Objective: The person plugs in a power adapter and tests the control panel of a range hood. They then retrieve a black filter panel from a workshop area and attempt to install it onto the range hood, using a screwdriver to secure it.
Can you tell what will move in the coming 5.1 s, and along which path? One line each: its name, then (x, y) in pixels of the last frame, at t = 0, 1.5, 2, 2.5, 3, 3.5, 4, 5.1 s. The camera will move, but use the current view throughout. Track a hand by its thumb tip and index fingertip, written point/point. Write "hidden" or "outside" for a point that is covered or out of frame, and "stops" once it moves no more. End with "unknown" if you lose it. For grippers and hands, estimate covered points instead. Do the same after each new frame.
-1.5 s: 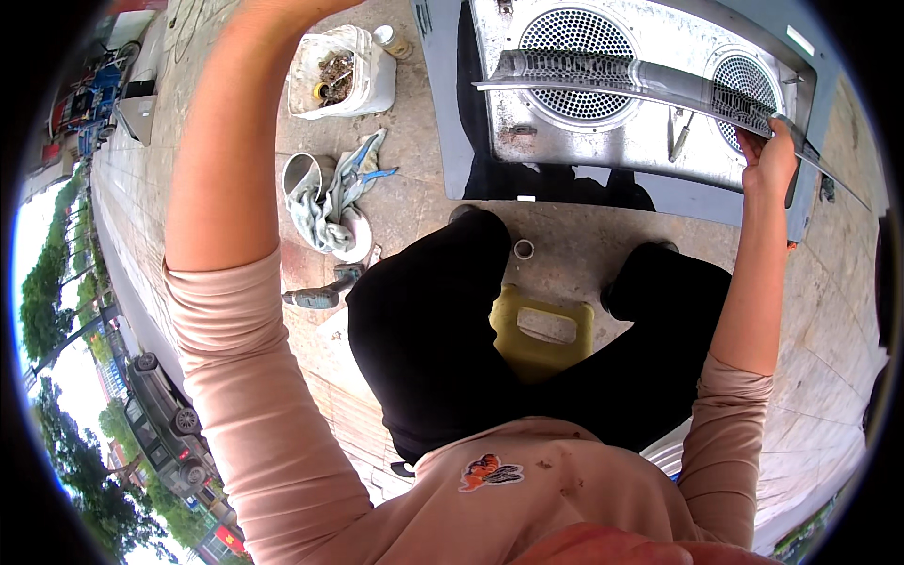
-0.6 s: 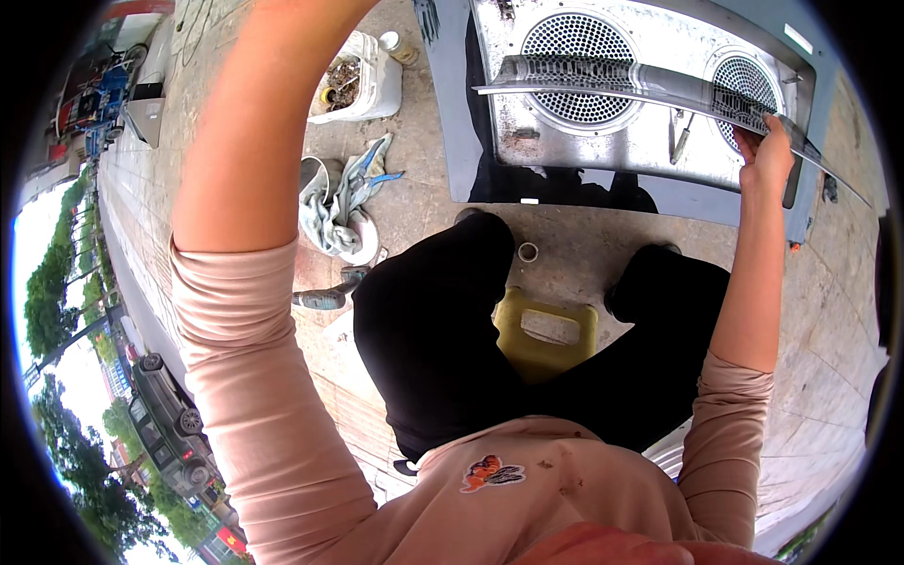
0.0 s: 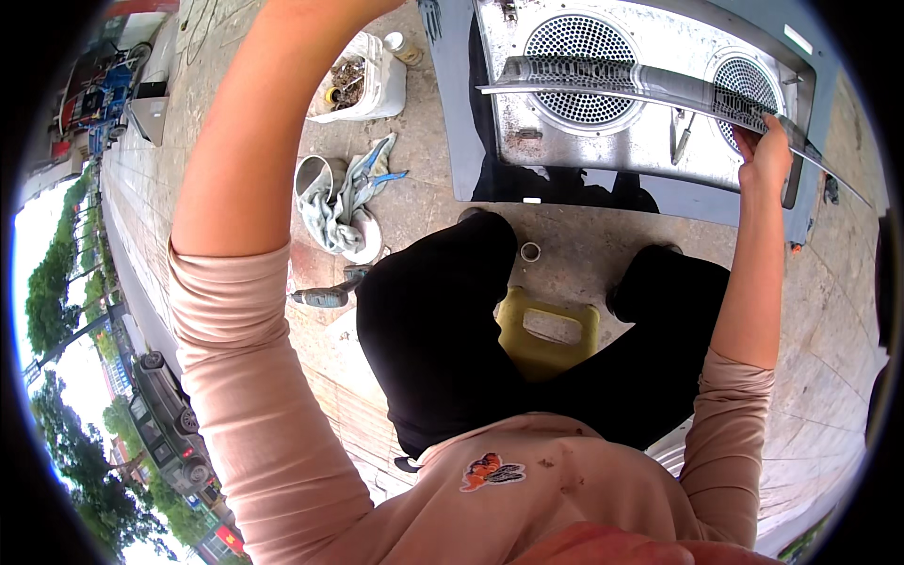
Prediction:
long screwdriver with green handle: hidden hidden hidden hidden hidden outside outside (410, 233)
left hand: outside outside outside outside outside outside outside (406, 292)/(392, 280)

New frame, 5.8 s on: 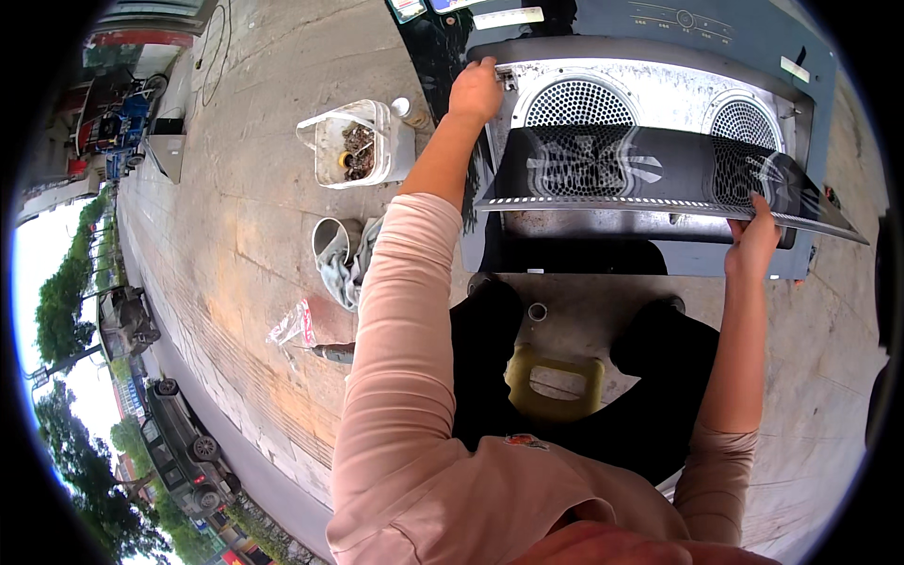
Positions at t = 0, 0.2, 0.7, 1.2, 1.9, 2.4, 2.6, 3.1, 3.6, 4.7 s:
black glass filter panel: (664, 172) (670, 178) (666, 176) (666, 178) (667, 177) (666, 178) (666, 176) (669, 174) (703, 177) (745, 155)
left hand: (496, 82)/(489, 60) (497, 76)/(500, 68) (499, 74)/(495, 68) (503, 75)/(498, 69) (500, 73)/(495, 68) (501, 76)/(497, 72) (499, 78)/(497, 71) (495, 84)/(491, 70) (544, 216)/(545, 169) (561, 156)/(558, 135)
right hand: (756, 192)/(753, 189) (760, 198)/(754, 194) (762, 197)/(753, 191) (756, 196)/(758, 192) (759, 195)/(754, 191) (760, 196)/(756, 192) (759, 195)/(756, 192) (757, 189)/(759, 189) (756, 174)/(748, 172) (811, 158)/(788, 144)

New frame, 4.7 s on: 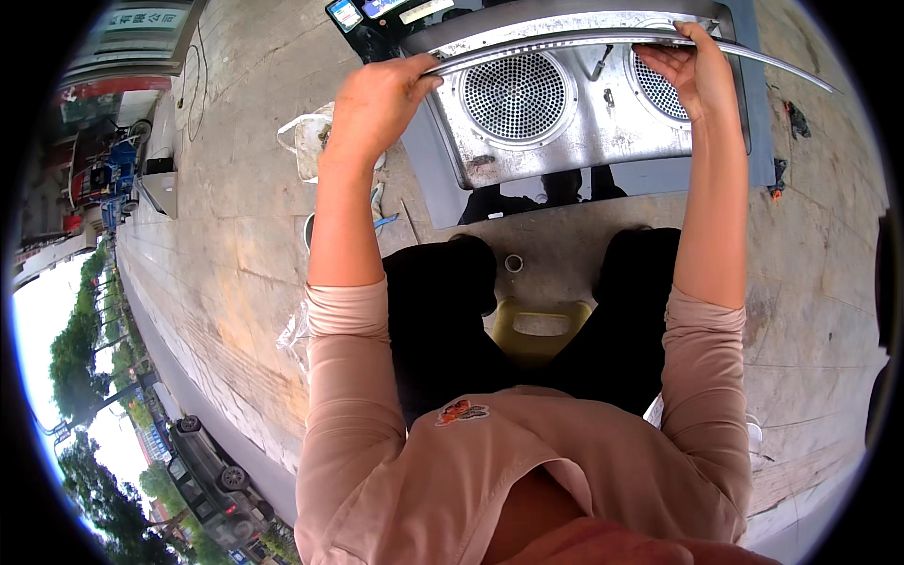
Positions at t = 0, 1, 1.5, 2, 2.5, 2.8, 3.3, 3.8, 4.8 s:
black glass filter panel: (593, 35) (566, 1) (572, 8) (555, 10) (578, 15) (562, 13) outside outside outside
left hand: (435, 79)/(432, 68) (431, 50)/(427, 40) (435, 52)/(430, 41) (426, 57)/(417, 46) (435, 51)/(428, 43) (432, 47)/(426, 36) (411, 13)/(401, 9) outside outside
right hand: (678, 23)/(658, 25) outside outside outside outside/(633, 1) outside outside outside unknown

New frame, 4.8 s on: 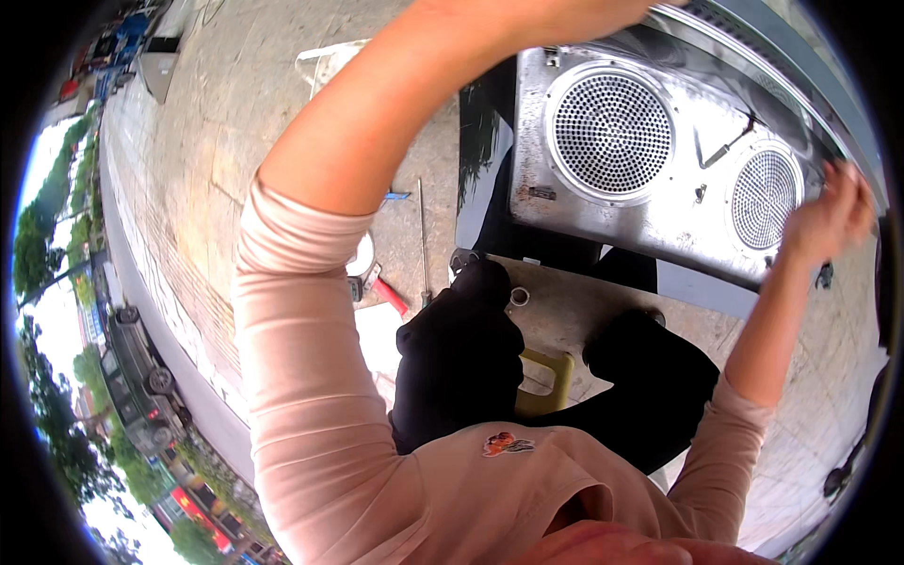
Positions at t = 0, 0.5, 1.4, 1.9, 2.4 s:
black glass filter panel: (756, 68) (794, 98) (819, 122) (778, 80) (780, 67)
small metal screw: hidden hidden hidden (528, 124) (565, 59)
left hand: outside (529, 89)/(528, 69) (403, 132)/(394, 136) (514, 122)/(520, 118) (558, 61)/(560, 61)

